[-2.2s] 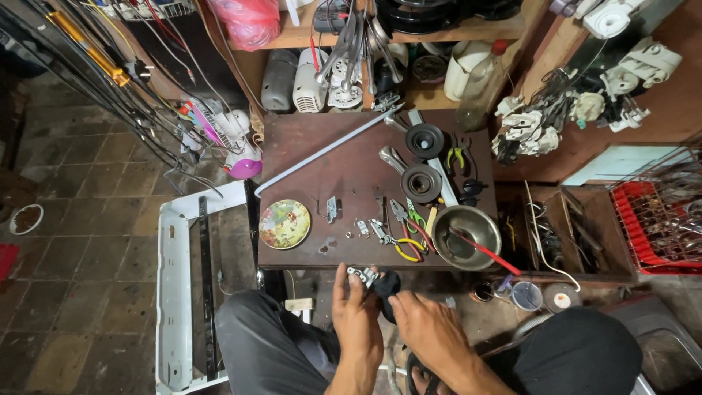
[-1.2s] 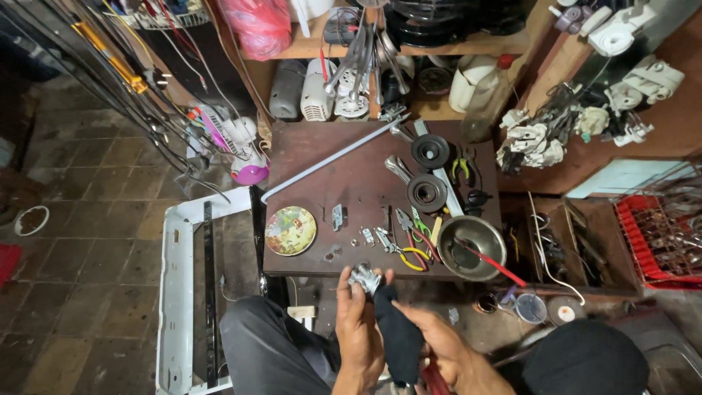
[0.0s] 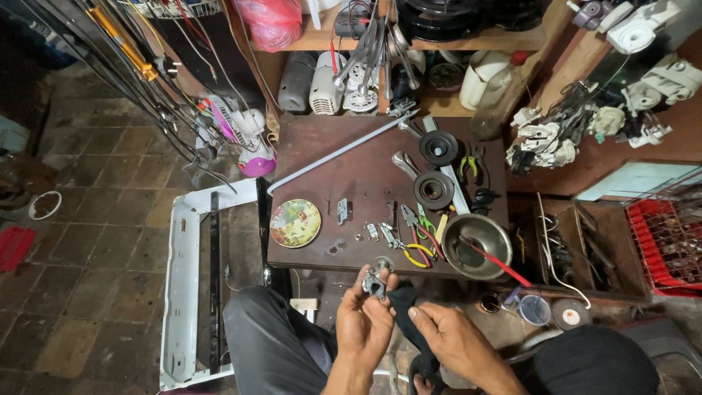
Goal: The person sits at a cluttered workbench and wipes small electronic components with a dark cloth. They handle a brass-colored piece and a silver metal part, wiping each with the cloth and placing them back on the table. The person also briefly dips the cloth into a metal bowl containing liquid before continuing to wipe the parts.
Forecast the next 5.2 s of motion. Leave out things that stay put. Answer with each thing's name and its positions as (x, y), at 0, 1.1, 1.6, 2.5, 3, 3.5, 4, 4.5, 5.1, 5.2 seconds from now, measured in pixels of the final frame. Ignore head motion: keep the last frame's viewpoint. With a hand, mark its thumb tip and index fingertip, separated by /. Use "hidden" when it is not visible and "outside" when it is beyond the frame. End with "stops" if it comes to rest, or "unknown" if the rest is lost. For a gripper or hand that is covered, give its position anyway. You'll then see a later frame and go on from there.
silver metal valve part: (375, 281) (383, 277) (380, 277) (383, 279) (376, 271) (412, 295) (382, 280) (391, 284) (376, 267) (378, 267)
dark cloth: (408, 318) (402, 303) (403, 336) (439, 289) (412, 318) (441, 287) (440, 321) (408, 311) (433, 338) (431, 337)
left hand: (362, 283)/(367, 269) (377, 286)/(371, 262) (372, 287)/(368, 265) (371, 280)/(380, 265) (364, 278)/(370, 259) (393, 295)/(407, 277) (367, 283)/(374, 265) (385, 293)/(381, 271) (361, 272)/(366, 254) (362, 272)/(368, 254)
right hand: (411, 311)/(398, 320) (407, 307)/(416, 321) (404, 307)/(415, 326) (464, 286)/(448, 280) (416, 300)/(413, 292) (446, 262)/(446, 264) (435, 302)/(430, 293) (413, 317)/(420, 313) (432, 306)/(424, 311) (432, 308)/(423, 313)

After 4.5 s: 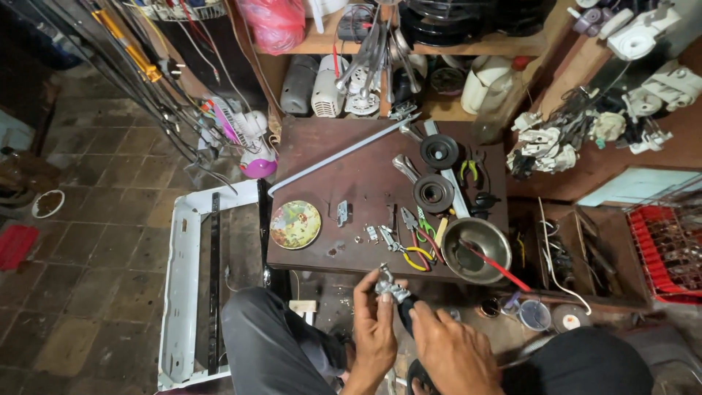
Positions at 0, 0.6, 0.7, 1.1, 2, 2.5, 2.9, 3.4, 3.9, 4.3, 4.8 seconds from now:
silver metal valve part: (391, 286) (376, 269) (378, 269) (378, 269) (394, 273) (384, 257) (383, 262) (389, 259) (391, 263) (363, 254) (364, 253)
dark cloth: (407, 314) (432, 341) (430, 339) (420, 327) (413, 307) (440, 341) (436, 337) (425, 320) (409, 298) (408, 338) (407, 339)
left hand: (384, 295)/(380, 273) (361, 274)/(367, 255) (362, 273)/(368, 256) (364, 276)/(367, 259) (393, 279)/(386, 260) (369, 265)/(377, 247) (368, 267)/(375, 247) (381, 270)/(380, 250) (387, 273)/(381, 252) (354, 265)/(354, 247) (353, 262)/(354, 245)
right hand: (412, 319)/(420, 316) (432, 308)/(424, 314) (431, 310)/(423, 315) (428, 313)/(425, 308) (422, 307)/(422, 300) (449, 311)/(436, 307) (437, 309)/(430, 320) (429, 304)/(422, 301) (420, 302)/(420, 290) (415, 315)/(409, 303) (421, 330)/(424, 333)

